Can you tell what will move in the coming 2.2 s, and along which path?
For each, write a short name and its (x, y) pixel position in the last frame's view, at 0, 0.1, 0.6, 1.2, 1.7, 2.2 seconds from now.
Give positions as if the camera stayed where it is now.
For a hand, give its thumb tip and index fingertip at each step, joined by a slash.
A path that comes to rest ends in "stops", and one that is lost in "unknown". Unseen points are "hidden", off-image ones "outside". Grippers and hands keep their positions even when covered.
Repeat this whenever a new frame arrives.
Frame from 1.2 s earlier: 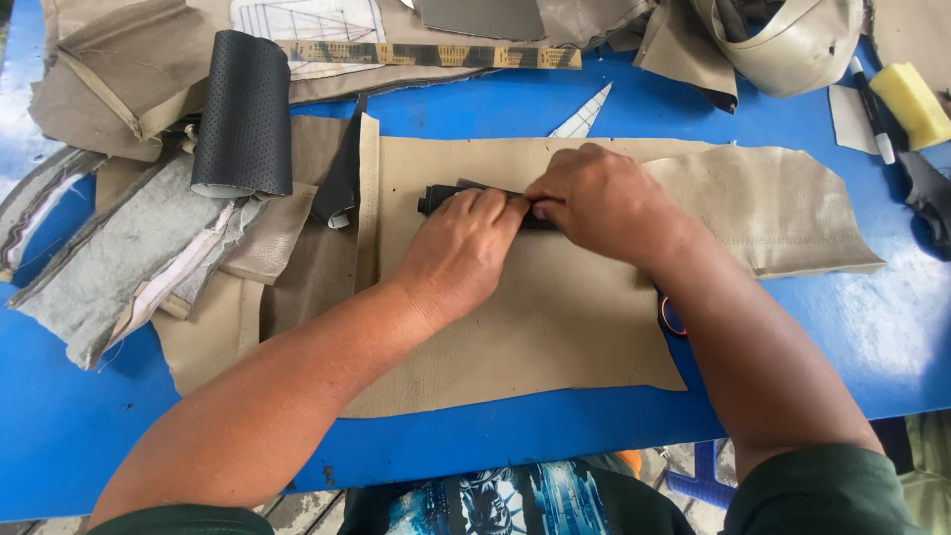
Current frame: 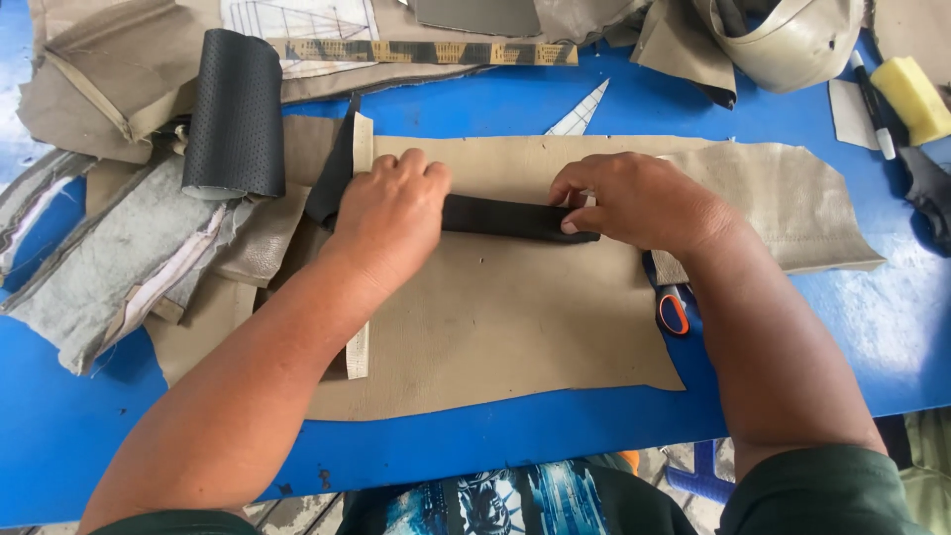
black leather piece with white grid backing: (502, 217) (502, 216) (495, 281) (486, 195) (480, 174) (493, 194)
long brown leather panel with cream seam edge: (345, 245) (339, 249) (315, 249) stops
left hand: (431, 190)/(425, 202) (412, 177)/(410, 187) (477, 215)/(475, 196) (514, 302)/(498, 262) (484, 285)/(500, 286) (498, 320)/(509, 325)
right hand: (565, 226)/(556, 205) (564, 225)/(554, 202) (533, 253)/(535, 231) (580, 142)/(582, 147) (526, 331)/(532, 287) (536, 266)/(528, 258)

